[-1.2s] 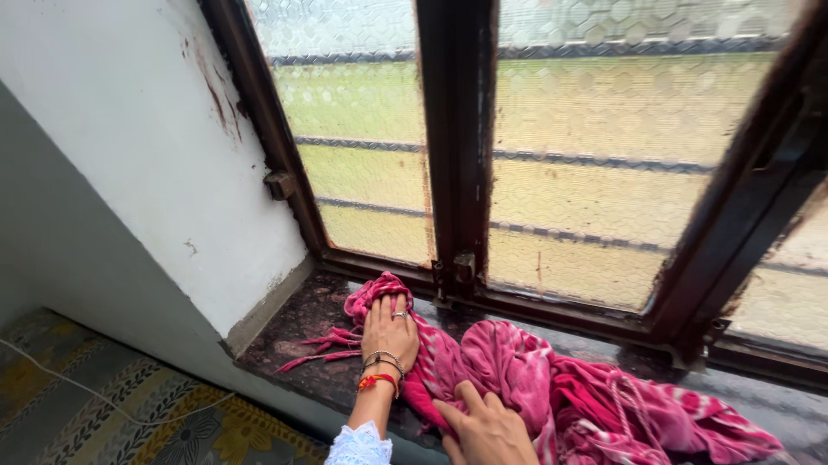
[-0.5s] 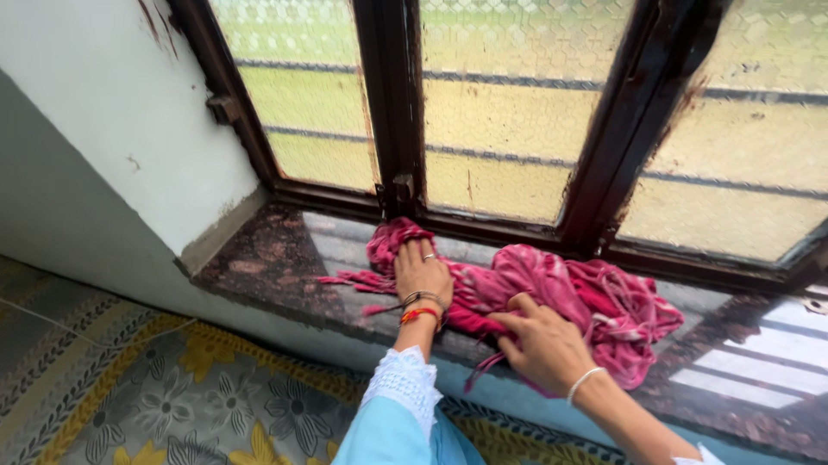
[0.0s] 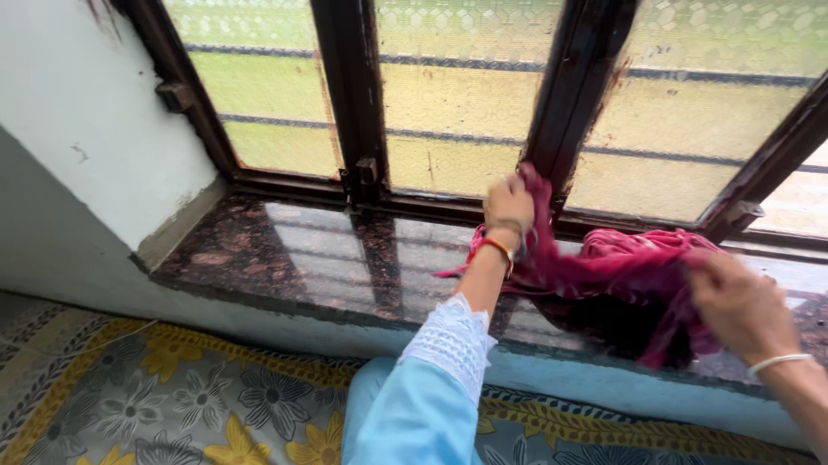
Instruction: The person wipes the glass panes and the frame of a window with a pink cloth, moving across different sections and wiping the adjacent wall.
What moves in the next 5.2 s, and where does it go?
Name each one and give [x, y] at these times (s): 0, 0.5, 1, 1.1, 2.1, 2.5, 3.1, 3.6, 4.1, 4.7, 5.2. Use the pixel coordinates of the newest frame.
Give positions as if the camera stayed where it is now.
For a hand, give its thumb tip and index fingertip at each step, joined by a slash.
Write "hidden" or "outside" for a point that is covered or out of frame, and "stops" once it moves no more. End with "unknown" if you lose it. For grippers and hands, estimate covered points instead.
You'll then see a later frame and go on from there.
pink tie-dye cloth: [615, 274] [531, 222] [475, 255] [475, 256] [555, 256] [618, 258] [489, 224] [397, 175] [438, 211] [417, 224] [346, 219]
left hand: [520, 175]/[518, 186] [299, 124]/[306, 123] [328, 204]/[281, 209] [330, 211]/[283, 210] [436, 228]/[401, 213] [543, 236]/[515, 222] [337, 131]/[330, 150] [319, 30]/[307, 3] [345, 135]/[338, 124] [310, 138]/[309, 136] [154, 80]/[138, 57]
right hand: [680, 271]/[673, 269] [558, 197]/[559, 186] [374, 309]/[365, 271] [373, 304]/[360, 268] [495, 297]/[482, 266] [586, 279]/[582, 265] [495, 157]/[481, 154] [356, 45]/[363, 10] [373, 138]/[379, 120] [376, 150]/[382, 151] [294, 158]/[294, 156]

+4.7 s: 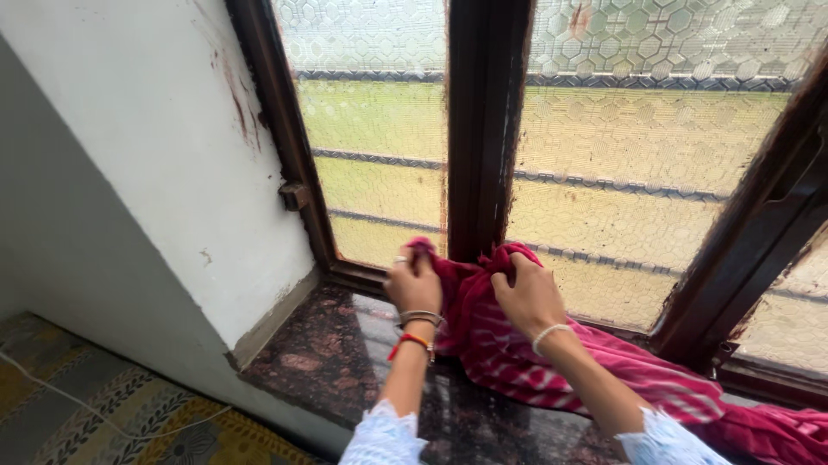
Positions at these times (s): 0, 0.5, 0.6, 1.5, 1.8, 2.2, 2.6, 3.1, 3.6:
pink tie-dye cloth: [537, 364] [458, 352] [452, 353] [435, 330] [408, 330] [405, 317] [409, 331] [456, 307] [479, 329]
left hand: [423, 249]/[420, 246] [292, 191]/[283, 170] [278, 185]/[264, 145] [338, 172]/[303, 136] [334, 142]/[290, 104] outside [349, 154]/[312, 126] [345, 236]/[321, 213] [361, 278]/[331, 267]
right hand: [495, 273]/[500, 272] [411, 277]/[409, 271] [406, 276]/[405, 268] [399, 299]/[383, 255] [383, 260]/[367, 218] [391, 250]/[380, 198] [403, 284]/[385, 249] [402, 298]/[384, 266] [414, 315]/[401, 288]

